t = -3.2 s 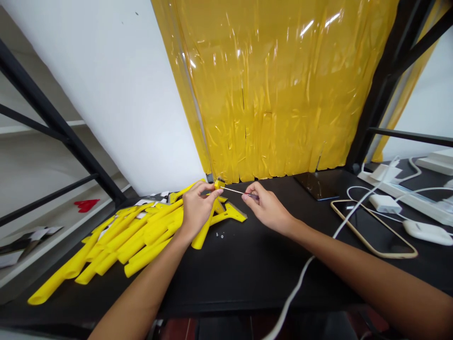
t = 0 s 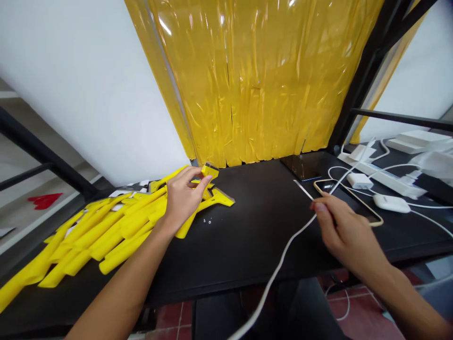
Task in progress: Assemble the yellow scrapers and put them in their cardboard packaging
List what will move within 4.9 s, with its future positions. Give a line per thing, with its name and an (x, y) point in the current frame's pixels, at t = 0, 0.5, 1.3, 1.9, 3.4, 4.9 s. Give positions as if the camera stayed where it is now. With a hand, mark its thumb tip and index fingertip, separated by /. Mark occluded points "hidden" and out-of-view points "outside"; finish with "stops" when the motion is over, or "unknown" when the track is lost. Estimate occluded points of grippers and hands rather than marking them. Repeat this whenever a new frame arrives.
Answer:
small screwdriver: (311, 197) (221, 177) (241, 183) (262, 180) hidden (308, 180)
yellow scraper: (195, 203) (190, 201) (192, 203) (201, 205) (237, 182) (268, 152)
small bunch of cardboard sleeves: (134, 188) (134, 188) (134, 188) (134, 188) (134, 188) (238, 200)
left hand: (210, 177)/(207, 177) (203, 176)/(203, 175) (201, 173)/(199, 176) (210, 184)/(210, 181) (137, 188)/(135, 183) (232, 196)/(229, 184)
right hand: (316, 208)/(313, 210) (227, 183)/(227, 188) (247, 185)/(244, 186) (266, 183)/(266, 181) (231, 187)/(235, 191) (266, 145)/(264, 151)

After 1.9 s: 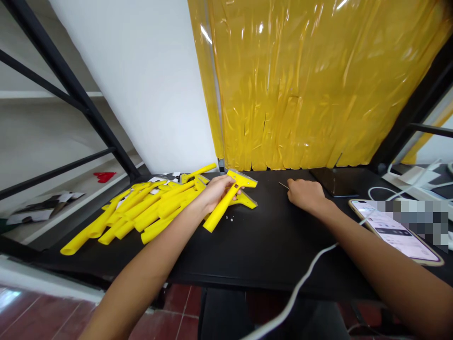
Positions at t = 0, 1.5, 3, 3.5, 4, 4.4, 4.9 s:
small screwdriver: (287, 187) hidden (345, 194) (345, 194) (345, 194) (345, 194) hidden
yellow scraper: (226, 200) (264, 185) (301, 159) (297, 158) (312, 158) (304, 161) (290, 170)
small bunch of cardboard sleeves: (166, 178) (170, 175) (265, 200) (273, 205) (266, 204) stops
left hand: (237, 182)/(238, 180) (171, 176)/(170, 172) (258, 197)/(255, 185) (257, 212)/(274, 197) (252, 191)/(265, 177) (250, 188)/(261, 179) (250, 184)/(262, 174)
right hand: (291, 190)/(291, 189) (257, 188)/(260, 192) (301, 152)/(296, 158) (293, 155)/(294, 160) (298, 152)/(298, 158) (295, 153)/(294, 159) (275, 167)/(274, 175)

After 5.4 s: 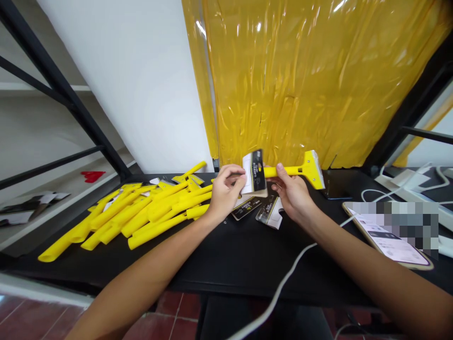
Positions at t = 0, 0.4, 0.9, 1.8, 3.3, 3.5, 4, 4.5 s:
yellow scraper: (287, 172) (283, 174) (263, 170) (238, 202) (271, 179) (269, 179) (260, 178) (260, 178)
yellow scraper: hidden hidden hidden hidden (207, 188) (230, 177) (273, 182) (276, 181)
black and white cardboard sleeve: (253, 172) (261, 181) (256, 172) (256, 178) hidden (296, 184) hidden hidden
left hand: (247, 176)/(247, 172) (257, 186)/(250, 168) (248, 181)/(245, 174) (259, 187)/(256, 187) (211, 186)/(213, 187) (233, 181)/(234, 178) (180, 151)/(173, 156) (159, 180)/(150, 180)
right hand: (277, 164)/(270, 169) (270, 171)/(267, 174) (298, 154)/(282, 157) (263, 176)/(261, 177) (264, 180)/(261, 183) (257, 187)/(255, 188) (278, 164)/(267, 177) (276, 164)/(268, 177)

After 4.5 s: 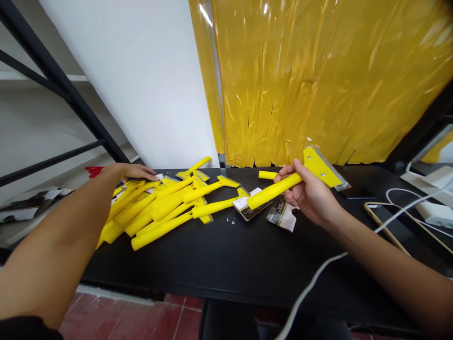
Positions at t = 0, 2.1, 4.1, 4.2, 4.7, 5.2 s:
yellow scraper: (296, 179) (300, 176) (286, 183) (288, 183) (293, 175) (319, 162)
yellow scraper: (209, 189) (209, 189) hidden (214, 201) (212, 195) (211, 190)
yellow scraper: (217, 206) (217, 206) hidden hidden (214, 208) (202, 213)
large bunch of cardboard sleeves: (150, 179) (159, 151) (275, 221) stops
left hand: (162, 176)/(154, 176) (165, 146)/(166, 138) unknown
right hand: (293, 160)/(283, 174) (295, 158)/(285, 171) (277, 175)/(276, 173) (277, 175)/(276, 173) (287, 166)/(288, 169) (329, 139)/(311, 150)

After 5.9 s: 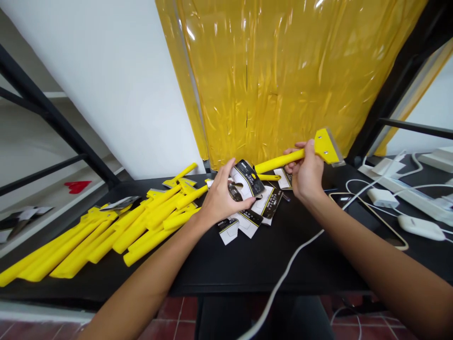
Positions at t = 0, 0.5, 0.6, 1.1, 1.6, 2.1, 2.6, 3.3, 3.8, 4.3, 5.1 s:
yellow scraper: (297, 156) (281, 161) (277, 164) (259, 172) (243, 166) (230, 171) (230, 170) (219, 181) (219, 181) (270, 168) (271, 170)
black and white cardboard sleeve: (246, 181) (246, 184) (245, 182) (232, 182) (218, 172) (212, 170) (217, 171) (242, 185) (245, 178) (288, 166) hidden
left hand: (253, 200)/(236, 158) (254, 203)/(242, 161) (255, 204)/(241, 160) (232, 173)/(224, 162) (222, 167)/(211, 164) (218, 164)/(220, 166) (209, 161)/(213, 164) (237, 175)/(238, 171) (241, 178)/(241, 176) (245, 202)/(240, 187) (193, 192)/(202, 184)
right hand: (313, 138)/(298, 147) (294, 144)/(283, 152) (282, 150)/(274, 157) (264, 163)/(261, 167) (271, 157)/(265, 162) (256, 170)/(253, 171) (255, 172)/(250, 173) (248, 179)/(245, 174) (250, 175)/(249, 184) (290, 163)/(292, 165) (266, 179)/(267, 169)

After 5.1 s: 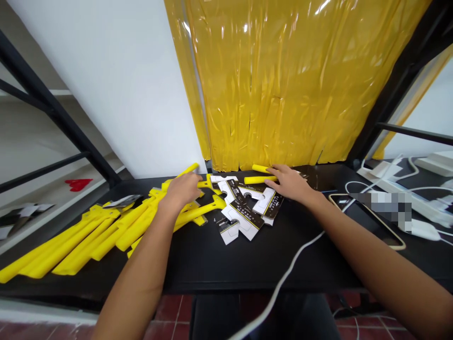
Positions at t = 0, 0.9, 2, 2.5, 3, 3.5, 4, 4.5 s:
yellow scraper: (273, 171) hidden hidden hidden hidden hidden (282, 172) (282, 172)
yellow scraper: (193, 190) (248, 168) (262, 163) (256, 172) (250, 180) (245, 171) (234, 176) (227, 182)
black and white cardboard sleeve: (229, 189) (229, 189) (230, 184) (228, 183) (221, 187) (220, 171) (237, 178) (252, 181)
left hand: (196, 192)/(204, 183) (234, 179)/(236, 167) (220, 171)/(222, 171) (218, 166)/(221, 164) (209, 161)/(210, 167) (209, 160)/(214, 163) (231, 167)/(235, 169) (252, 182)/(252, 177)
right hand: (268, 180)/(269, 170) (263, 170)/(260, 169) (276, 156)/(275, 163) (267, 164)/(266, 173) (261, 170)/(261, 179) (266, 164)/(263, 174) (263, 168)/(254, 174) unknown

